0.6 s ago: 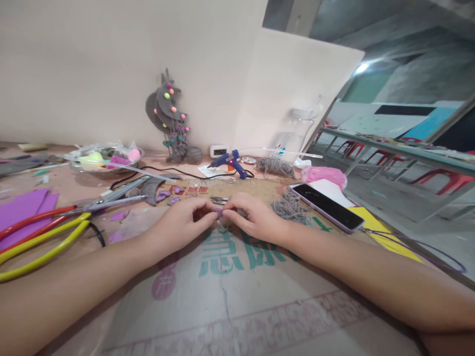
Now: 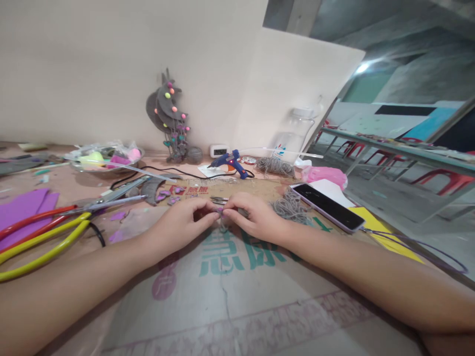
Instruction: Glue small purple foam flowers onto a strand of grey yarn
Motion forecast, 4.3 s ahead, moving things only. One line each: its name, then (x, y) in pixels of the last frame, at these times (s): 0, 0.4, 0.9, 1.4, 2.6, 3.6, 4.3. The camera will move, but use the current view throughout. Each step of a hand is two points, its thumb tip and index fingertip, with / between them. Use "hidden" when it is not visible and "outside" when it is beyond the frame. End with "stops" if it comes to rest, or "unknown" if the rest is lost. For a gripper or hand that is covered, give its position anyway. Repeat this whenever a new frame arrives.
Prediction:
small purple foam flower on grey yarn: (220, 212) (221, 212) (221, 209) (220, 210) (221, 209) (213, 200) (213, 200)
blue hot glue gun: (231, 162) (231, 162) (231, 162) (231, 162) (229, 157) (259, 202) hidden
left hand: (218, 214)/(225, 215) (217, 213)/(221, 218) (216, 210)/(219, 217) (216, 209)/(218, 216) (218, 208)/(217, 218) (212, 200)/(208, 208) (210, 201)/(208, 210)
right hand: (226, 211)/(225, 215) (227, 209)/(225, 215) (231, 200)/(226, 203) (230, 201)/(234, 211) (228, 166)/(231, 164) (246, 209)/(250, 209) unknown

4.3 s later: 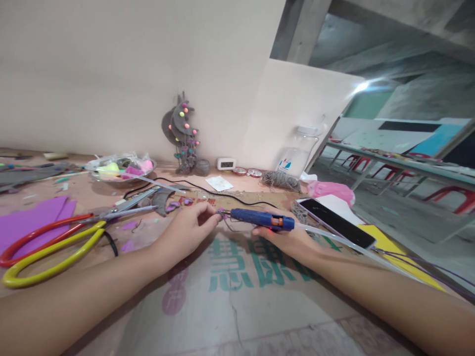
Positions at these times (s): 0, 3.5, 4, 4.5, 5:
blue hot glue gun: hidden (267, 219) (266, 219) (265, 220) (278, 203)

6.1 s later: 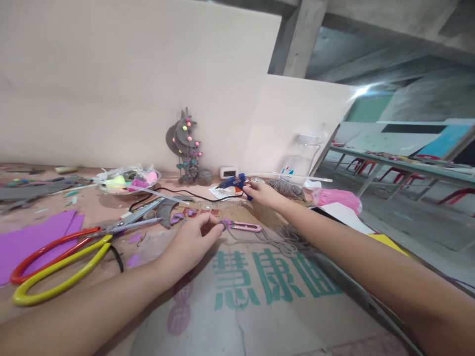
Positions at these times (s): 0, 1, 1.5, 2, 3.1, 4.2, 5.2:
left hand: (222, 225)/(220, 233) (223, 228)/(221, 236) (228, 231)/(225, 240) (225, 228)/(222, 235) (225, 228)/(228, 234) (226, 229)/(230, 239) (226, 228)/(225, 236)
right hand: (242, 188)/(244, 192) (239, 228)/(236, 227) (233, 221)/(234, 228) (230, 222)/(230, 231) (229, 226)/(229, 232) (231, 224)/(230, 228) (229, 228)/(233, 231)

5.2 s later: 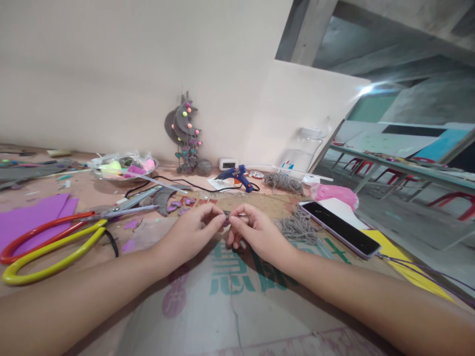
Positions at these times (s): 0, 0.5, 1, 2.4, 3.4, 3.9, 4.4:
left hand: (225, 216)/(224, 224) (226, 215)/(226, 223) (226, 219)/(223, 223) (225, 221)/(225, 223) (226, 217)/(225, 222) (222, 210)/(226, 220) (216, 203)/(211, 219)

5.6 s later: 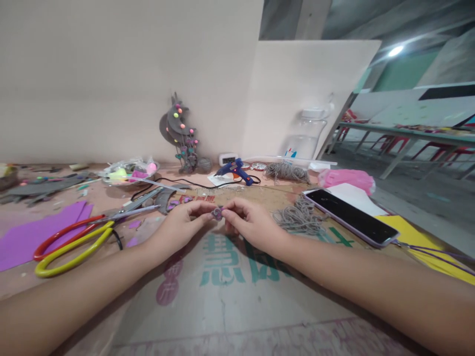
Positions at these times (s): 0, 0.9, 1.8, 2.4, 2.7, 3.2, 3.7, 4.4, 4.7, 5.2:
left hand: (214, 215)/(220, 210) (216, 216)/(217, 218) (213, 210)/(216, 216) (210, 207)/(213, 218) (213, 207)/(215, 209) (206, 200)/(205, 215) (214, 210)/(217, 218) (212, 207)/(218, 212) (214, 211)/(213, 218) (212, 208)/(213, 214)
right hand: (222, 213)/(222, 219) (221, 213)/(221, 217) (221, 215)/(219, 219) (221, 216)/(219, 221) (220, 216)/(218, 222) (220, 217)/(219, 221) (221, 215)/(219, 219) (223, 210)/(222, 219) (222, 209)/(221, 215) (218, 215)/(220, 231)

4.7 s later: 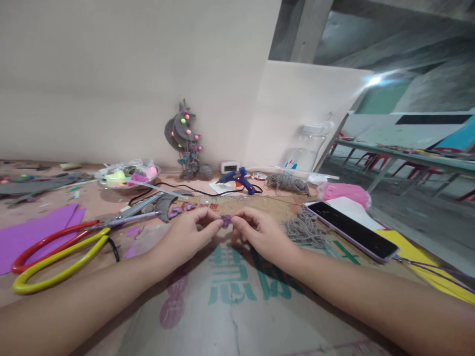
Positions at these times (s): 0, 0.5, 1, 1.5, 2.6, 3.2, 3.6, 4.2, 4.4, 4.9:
right hand: (231, 219)/(229, 225) (228, 226)/(228, 242) (225, 238)/(224, 246) (241, 207)/(234, 209) (231, 220)/(231, 230) (232, 219)/(231, 226) (244, 207)/(242, 217) (258, 192)/(254, 190) (260, 178)/(254, 180) (257, 178)/(251, 177)

